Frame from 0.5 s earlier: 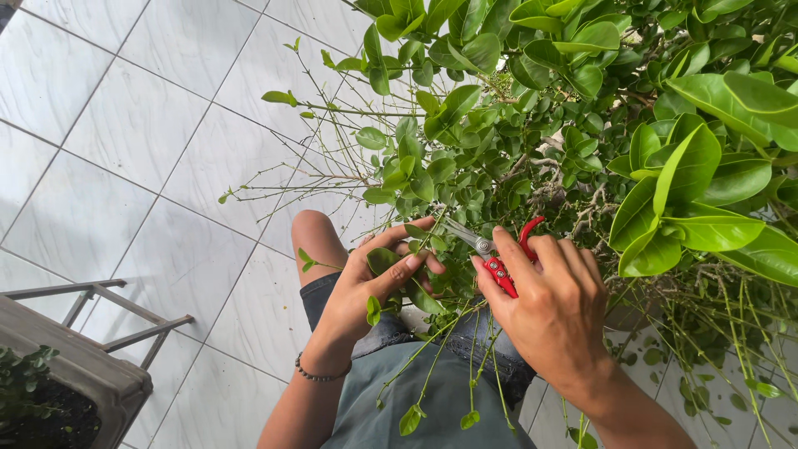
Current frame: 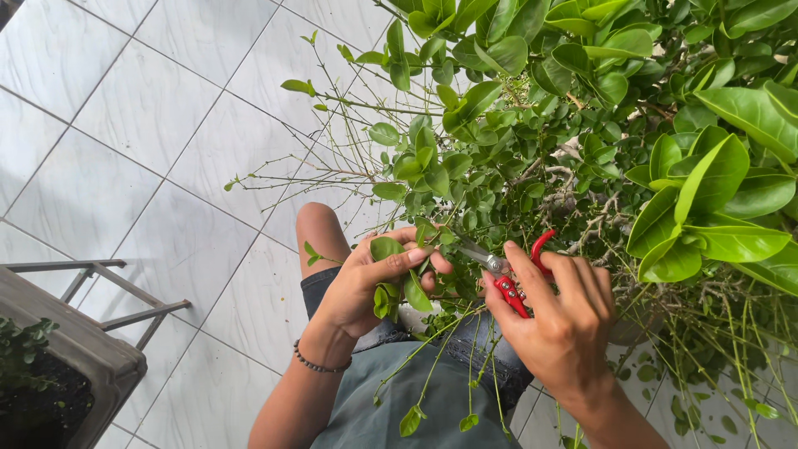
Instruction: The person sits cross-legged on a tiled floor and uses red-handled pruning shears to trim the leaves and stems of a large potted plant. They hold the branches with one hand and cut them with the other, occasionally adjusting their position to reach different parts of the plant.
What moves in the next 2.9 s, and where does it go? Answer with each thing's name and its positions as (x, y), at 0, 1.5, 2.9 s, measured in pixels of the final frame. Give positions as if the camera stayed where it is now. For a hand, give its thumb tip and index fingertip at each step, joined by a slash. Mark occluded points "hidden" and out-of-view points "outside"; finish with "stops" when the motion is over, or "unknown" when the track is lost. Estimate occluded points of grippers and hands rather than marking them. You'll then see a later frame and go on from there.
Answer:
red-handled pruning shears: (505, 274) (489, 284) (486, 281)
left hand: (425, 254)/(430, 255) (419, 273)/(413, 225) (417, 273)/(421, 254)
right hand: (492, 269)/(508, 248) (476, 280)/(489, 259) (469, 278)/(488, 263)

